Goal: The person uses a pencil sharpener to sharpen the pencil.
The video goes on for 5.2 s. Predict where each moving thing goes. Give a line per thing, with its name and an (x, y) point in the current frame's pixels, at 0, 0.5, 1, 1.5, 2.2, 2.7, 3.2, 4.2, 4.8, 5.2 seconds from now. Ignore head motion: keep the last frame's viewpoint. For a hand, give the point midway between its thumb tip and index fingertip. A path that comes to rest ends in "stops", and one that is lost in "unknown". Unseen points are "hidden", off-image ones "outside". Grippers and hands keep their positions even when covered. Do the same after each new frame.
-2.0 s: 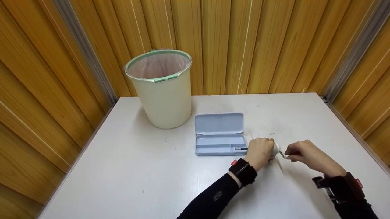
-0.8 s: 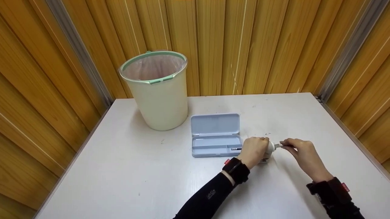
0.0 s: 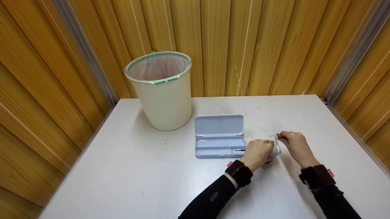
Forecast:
right hand: (281, 140) (280, 140) (278, 149) (279, 156) (280, 162) (282, 164) (283, 166) (290, 164) (290, 157) (289, 150)

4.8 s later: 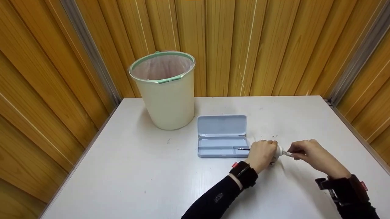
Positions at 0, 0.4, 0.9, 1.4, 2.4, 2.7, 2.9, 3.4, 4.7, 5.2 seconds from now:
right hand: (293, 157) (292, 151) (291, 144) (284, 141) (282, 155) (284, 159) (284, 160) (283, 165) (288, 169) (290, 169)

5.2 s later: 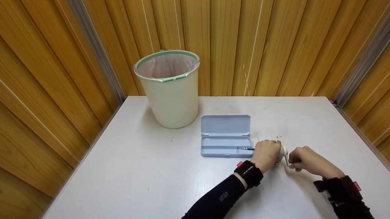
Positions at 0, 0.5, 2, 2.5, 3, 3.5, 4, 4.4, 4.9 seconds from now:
right hand: (294, 170) (295, 166) (297, 156) (296, 153) (294, 148) (291, 143) (291, 141) (288, 141) (288, 142)

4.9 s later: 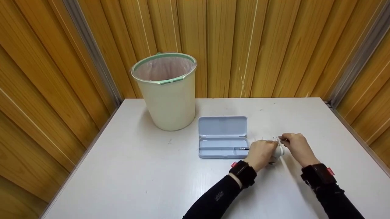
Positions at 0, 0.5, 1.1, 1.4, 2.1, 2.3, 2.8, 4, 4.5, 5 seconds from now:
right hand: (284, 142) (283, 144) (284, 158) unknown

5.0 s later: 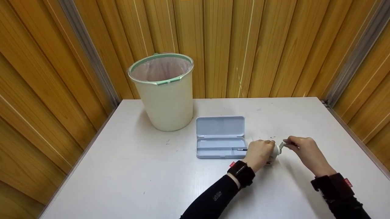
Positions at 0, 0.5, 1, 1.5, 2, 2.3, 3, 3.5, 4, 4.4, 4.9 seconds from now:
right hand: (288, 148) (283, 141) (280, 143) unknown

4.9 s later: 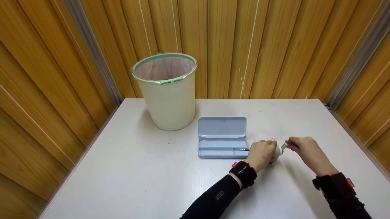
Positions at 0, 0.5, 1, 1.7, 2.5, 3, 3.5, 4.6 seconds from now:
right hand: (290, 149) (288, 144) (283, 140) (281, 145) (280, 149) (281, 150) unknown

